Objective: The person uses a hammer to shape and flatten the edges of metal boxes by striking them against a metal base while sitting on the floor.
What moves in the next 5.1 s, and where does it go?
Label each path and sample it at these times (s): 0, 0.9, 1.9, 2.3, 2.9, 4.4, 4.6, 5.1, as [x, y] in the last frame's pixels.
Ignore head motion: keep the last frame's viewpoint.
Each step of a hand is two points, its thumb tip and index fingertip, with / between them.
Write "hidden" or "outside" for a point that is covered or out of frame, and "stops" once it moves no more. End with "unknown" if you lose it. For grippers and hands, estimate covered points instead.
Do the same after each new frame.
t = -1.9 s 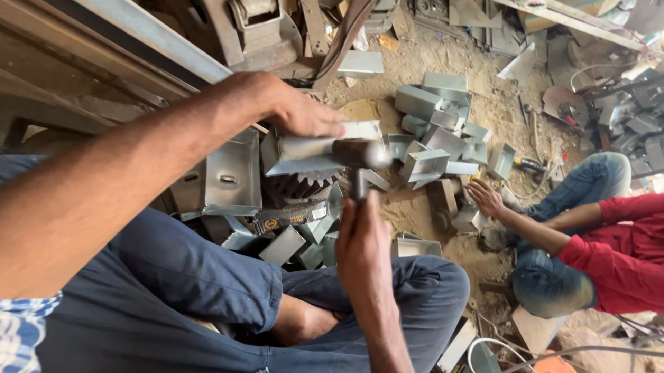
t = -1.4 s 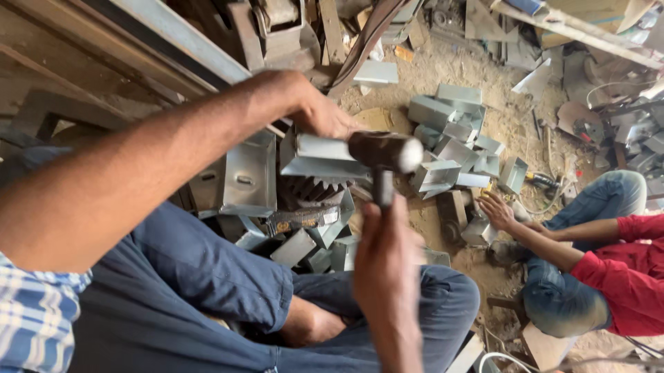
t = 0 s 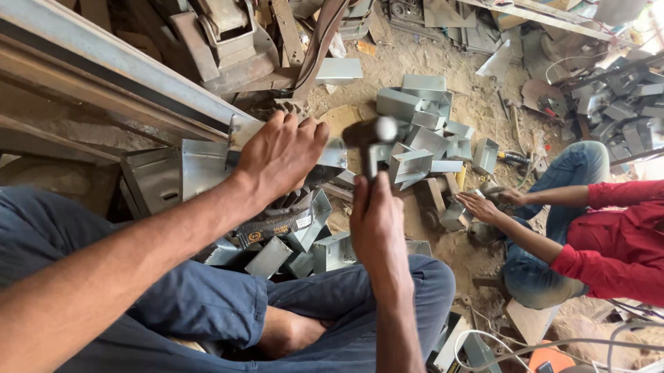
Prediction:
steel hammer with dark handle: [370, 166] [417, 170] [385, 142] [475, 144] [377, 141] [411, 135] [371, 173] [352, 224]
sheet-metal box with welded corners: [290, 145] [317, 136] [314, 136] [312, 136] [317, 136] [322, 132] [322, 128] [322, 135]
left hand: [302, 145]/[313, 122] [284, 124]/[289, 106] [284, 128]/[286, 109] [281, 129]/[282, 103] [290, 125]/[287, 111] [288, 129]/[285, 106] [287, 133]/[281, 101] [343, 174]/[276, 134]
right hand: [373, 176]/[373, 187] [416, 182]/[403, 209] [375, 154]/[373, 168] [454, 164]/[436, 188] [370, 164]/[371, 178] [394, 164]/[385, 186] [373, 190]/[366, 197] [354, 230]/[338, 241]

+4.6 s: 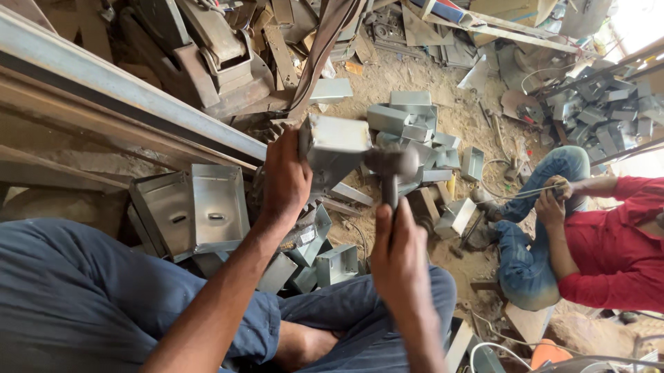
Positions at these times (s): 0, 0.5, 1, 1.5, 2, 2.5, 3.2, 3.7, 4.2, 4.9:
steel hammer with dark handle: [389, 193] [366, 240] [371, 238] [376, 236] [360, 221] [332, 192] [363, 184] [360, 186] [343, 193] [328, 201]
sheet-metal box with welded corners: [334, 151] [339, 160] [339, 152] [323, 121] [327, 137] [338, 151] [339, 145] [345, 149] [343, 148] [340, 148]
left hand: [301, 157]/[294, 128] [360, 194]/[297, 161] [331, 197]/[311, 121] [342, 150]/[342, 142] [331, 169]/[341, 157] [329, 204]/[291, 155] [326, 177]/[307, 142] [332, 184]/[313, 145] [329, 182]/[312, 147] [326, 181]/[309, 136]
right hand: [393, 209]/[385, 215] [368, 246]/[353, 258] [371, 246]/[356, 256] [378, 243]/[360, 257] [339, 229]/[345, 224] [332, 209]/[338, 213] [362, 199]/[373, 210] [357, 206]/[363, 209] [346, 207]/[352, 211] [329, 214]/[340, 223]

